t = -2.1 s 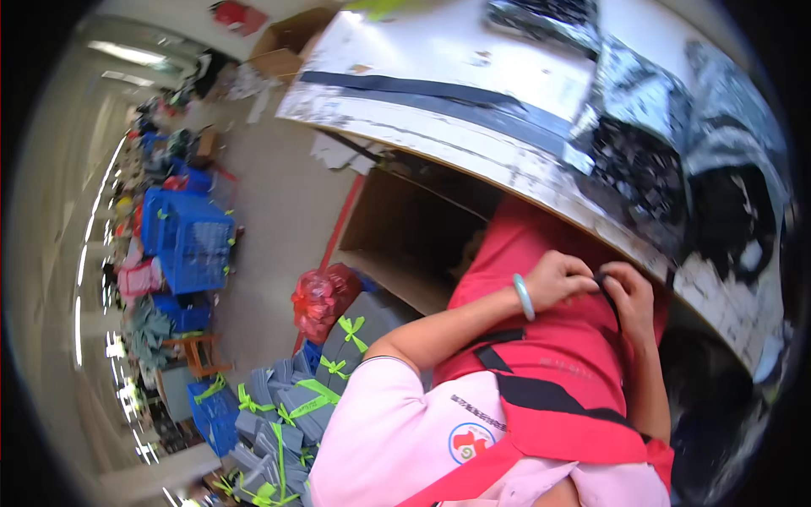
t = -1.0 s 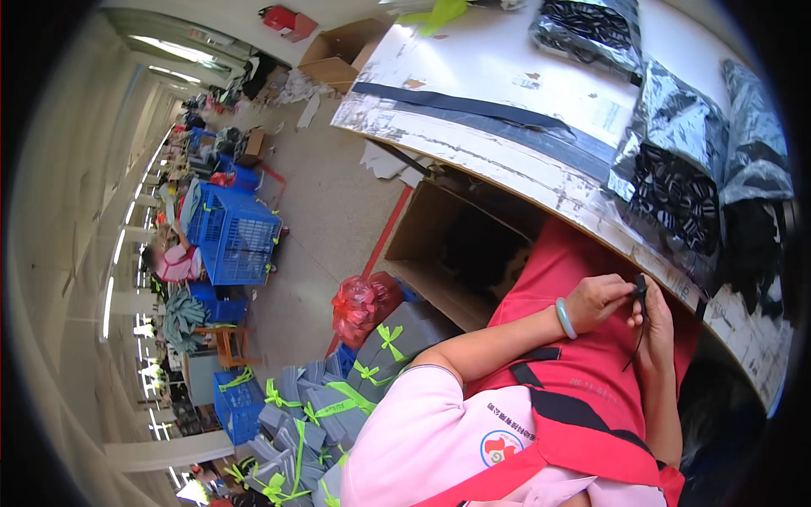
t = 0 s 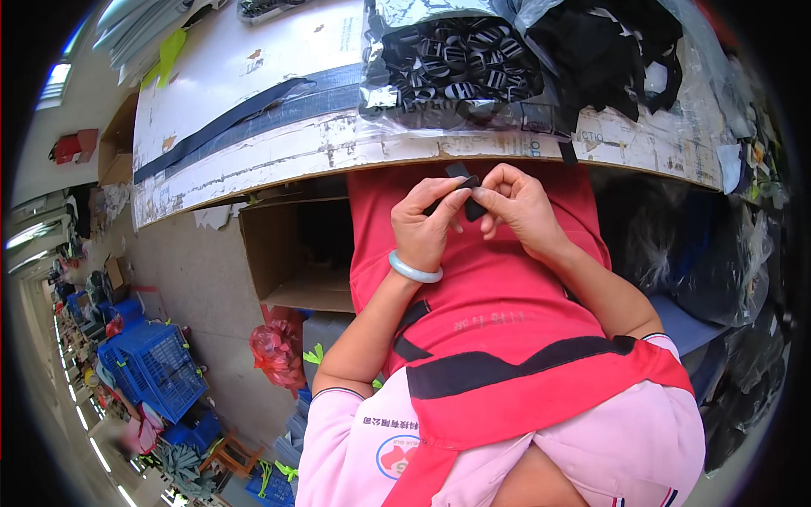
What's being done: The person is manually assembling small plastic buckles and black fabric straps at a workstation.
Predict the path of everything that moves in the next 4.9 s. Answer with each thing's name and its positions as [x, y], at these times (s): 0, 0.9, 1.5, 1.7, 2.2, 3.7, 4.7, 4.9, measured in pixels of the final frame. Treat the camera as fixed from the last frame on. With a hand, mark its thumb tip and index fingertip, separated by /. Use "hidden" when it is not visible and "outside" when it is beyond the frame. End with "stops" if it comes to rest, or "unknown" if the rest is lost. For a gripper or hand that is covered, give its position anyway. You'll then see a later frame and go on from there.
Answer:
short black fabric strap: [468, 191] [471, 206] [344, 261] hidden hidden hidden hidden hidden
black plastic buckle: [470, 184] [476, 225] [340, 282] hidden hidden hidden hidden hidden
short black fabric strap: hidden hidden hidden hidden [628, 133] [501, 222] [469, 198] [472, 221]
black plastic buckle: hidden hidden hidden [303, 263] [436, 214] [471, 189] [474, 194] [478, 214]
left hand: [462, 196]/[463, 183] [463, 230]/[470, 222] [325, 271]/[327, 258] [291, 239]/[293, 231] [445, 217]/[434, 179] [464, 208]/[463, 196] [465, 208]/[467, 196] [468, 222]/[471, 210]
right hand: [476, 196]/[484, 199] [483, 188]/[479, 187] [537, 165]/[535, 161] [583, 126]/[574, 110] [643, 120]/[641, 109] [481, 180]/[472, 173] [489, 184]/[475, 180] [484, 203]/[480, 208]

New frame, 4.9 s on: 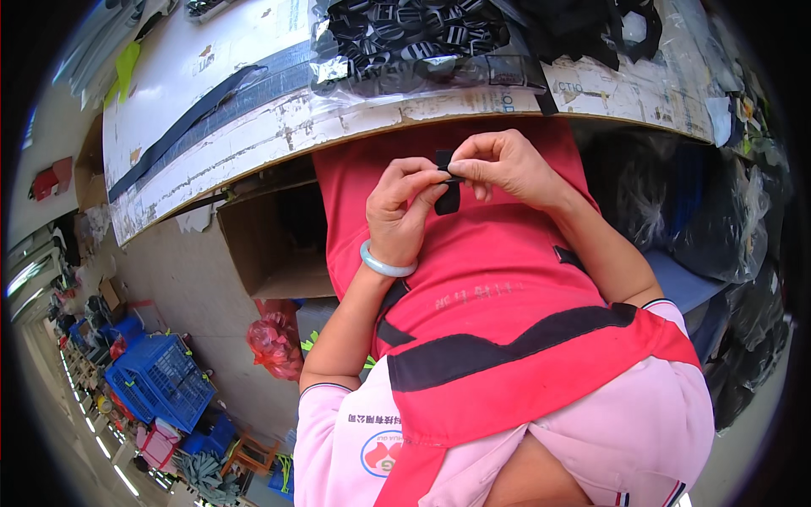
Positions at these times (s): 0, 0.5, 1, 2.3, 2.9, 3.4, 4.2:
short black fabric strap: [446, 188] [427, 196] hidden hidden hidden hidden hidden
black plastic buckle: [452, 179] [425, 224] hidden hidden hidden hidden hidden
short black fabric strap: [545, 100] [545, 100] [545, 100] [545, 100] [546, 102] [617, 96] [493, 199]
black plastic buckle: hidden hidden hidden [446, 93] [452, 146] [460, 150] [469, 138]
left hand: [442, 189]/[444, 176] [406, 226]/[414, 219] [368, 104]/[356, 77] [425, 71]/[441, 69] [453, 153]/[458, 160] [455, 158]/[455, 164] [460, 157]/[457, 145]
right hand: [457, 167]/[454, 173] [441, 172]/[445, 161] [433, 209]/[428, 203] [462, 91]/[453, 96] [550, 94]/[556, 87] [626, 96]/[627, 79] [485, 135]/[478, 140]

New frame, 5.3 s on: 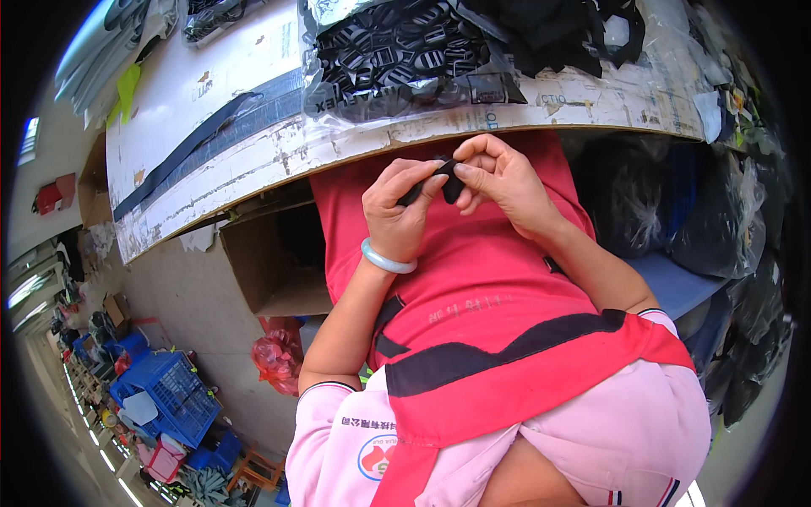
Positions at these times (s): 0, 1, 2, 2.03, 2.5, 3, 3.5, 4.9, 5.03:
black plastic buckle: [446, 167] [458, 223] hidden hidden hidden hidden hidden hidden hidden
black plastic buckle: hidden hidden [421, 202] [419, 210] [423, 191] [442, 181] [430, 160] stops
short black fabric strap: hidden hidden hidden hidden hidden outside [481, 193] [448, 171] [449, 188]
left hand: [442, 179]/[439, 163] [448, 233]/[453, 217] [384, 197]/[424, 213] [395, 202]/[429, 220] [411, 186]/[423, 196] [435, 182]/[440, 193] [428, 171]/[424, 170] [425, 164]/[432, 166] [425, 166]/[429, 165]
right hand: [461, 163]/[460, 166] [460, 170]/[460, 168] [440, 199]/[432, 194] [440, 206]/[431, 200] [541, 54]/[542, 30] outside [454, 168]/[449, 170] [462, 164]/[459, 160] [454, 172]/[458, 176]

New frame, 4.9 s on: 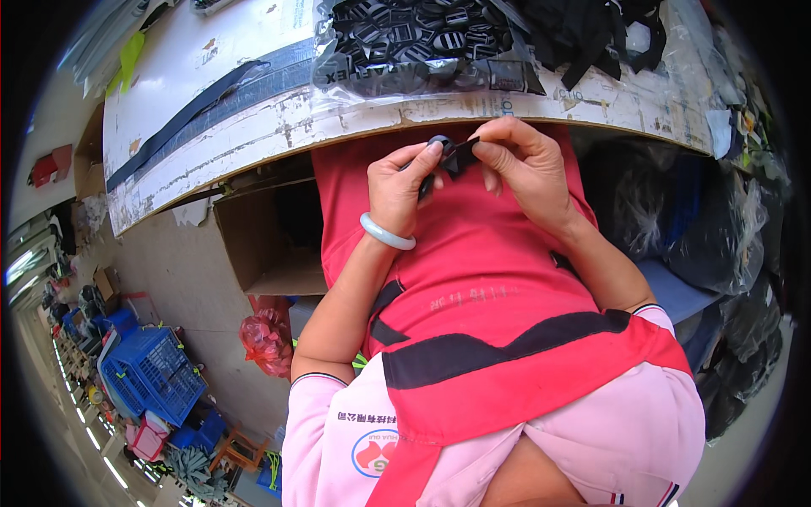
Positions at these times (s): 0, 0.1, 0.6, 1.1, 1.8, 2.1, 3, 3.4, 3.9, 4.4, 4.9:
black plastic buckle: [441, 148] [442, 149] [456, 180] [462, 198] hidden hidden hidden hidden hidden hidden hidden
short black fabric strap: [460, 156] [459, 173] [451, 181] [455, 177] hidden hidden hidden hidden hidden hidden hidden
black plastic buckle: hidden hidden hidden hidden [358, 248] [414, 190] [439, 168] [451, 160] [458, 155] [445, 151] [453, 164]
short black fabric strap: [579, 66] [579, 66] [579, 66] [579, 66] [579, 66] [579, 66] [575, 96] [487, 201] [476, 191] [471, 163] [452, 179]
left hand: [436, 147]/[442, 150] [436, 149]/[440, 149] [445, 185]/[445, 171] [454, 205]/[453, 189] [396, 268]/[369, 190] [420, 222]/[415, 174] [429, 170]/[442, 175] [447, 175]/[452, 167] [444, 171]/[447, 153] [436, 155]/[441, 150] [443, 176]/[446, 165]
right hand: [477, 150]/[474, 146] [467, 158]/[469, 162] [460, 162]/[452, 166] [463, 155]/[461, 153] [404, 220]/[396, 213] [426, 189]/[422, 188] [567, 130]/[566, 119] [475, 172]/[473, 180] [472, 148]/[463, 147] [488, 163]/[486, 161] [470, 161]/[467, 167]

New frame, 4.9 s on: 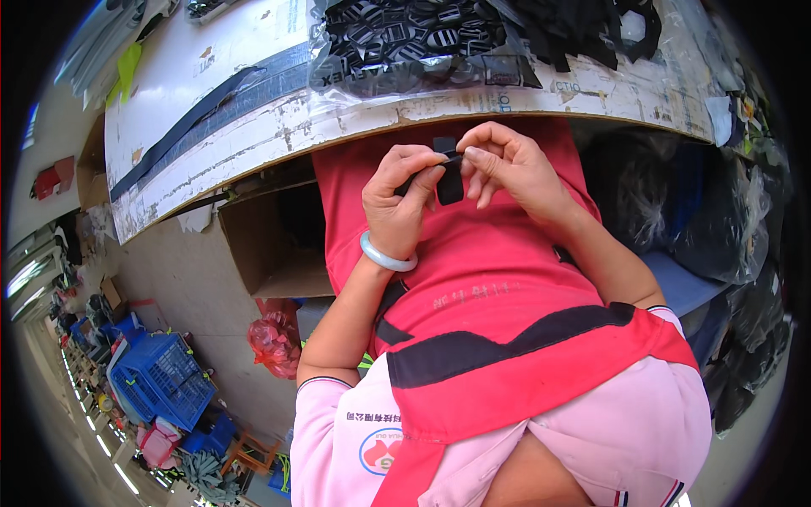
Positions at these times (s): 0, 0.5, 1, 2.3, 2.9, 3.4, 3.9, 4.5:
black plastic buckle: [450, 160] [457, 185] [289, 253] hidden hidden hidden hidden hidden
short black fabric strap: [449, 175] [455, 192] [307, 270] hidden hidden hidden hidden hidden
pile of black straps in a clear bag: [583, 28] [583, 28] [583, 28] [583, 28] outside outside outside outside
left hand: [440, 172]/[443, 161] [447, 190]/[452, 181] [284, 257]/[282, 238] [444, 183]/[449, 181] [440, 179]/[442, 177] [436, 176]/[438, 176] [441, 177]/[444, 178] [443, 175]/[445, 175]
right hand: [467, 156]/[465, 162] [466, 161]/[467, 161] [422, 207]/[424, 204] [616, 9]/outside [640, 25]/[657, 25] [641, 7]/[661, 9] [583, 46]/[598, 32] [560, 79]/[565, 54]

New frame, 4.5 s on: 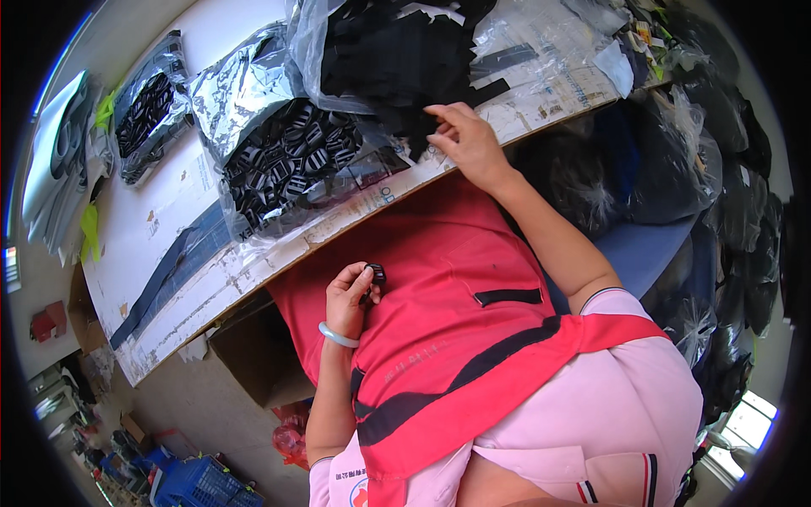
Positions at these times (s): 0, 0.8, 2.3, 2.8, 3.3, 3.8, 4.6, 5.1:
black plastic buckle: [375, 274] [377, 271] [355, 252] [356, 260] [374, 286] [276, 371] hidden hidden
short black fabric strap: hidden [467, 69] [368, 259] [358, 268] [366, 276] [285, 383] hidden hidden
black plastic buckle: hidden hidden hidden hidden hidden hidden [353, 283] [348, 267]
short black fabric strap: hidden hidden hidden hidden hidden hidden [440, 154] [377, 212]
pile of black straps in a clear bag: [399, 63] [407, 94] stops
left hand: [370, 269]/[372, 267] [373, 274]/[373, 263] [349, 258]/[359, 251] [354, 274]/[349, 264] [368, 299]/[365, 289] [254, 376]/[253, 368] [361, 298]/[357, 260] [354, 274]/[365, 266]
right hand: [436, 137]/[432, 111] [458, 68]/[455, 63] [369, 259]/[370, 254] [363, 255]/[371, 262] [368, 255]/[372, 250] [436, 155]/[424, 143] [450, 151]/[444, 144] [385, 201]/[375, 195]

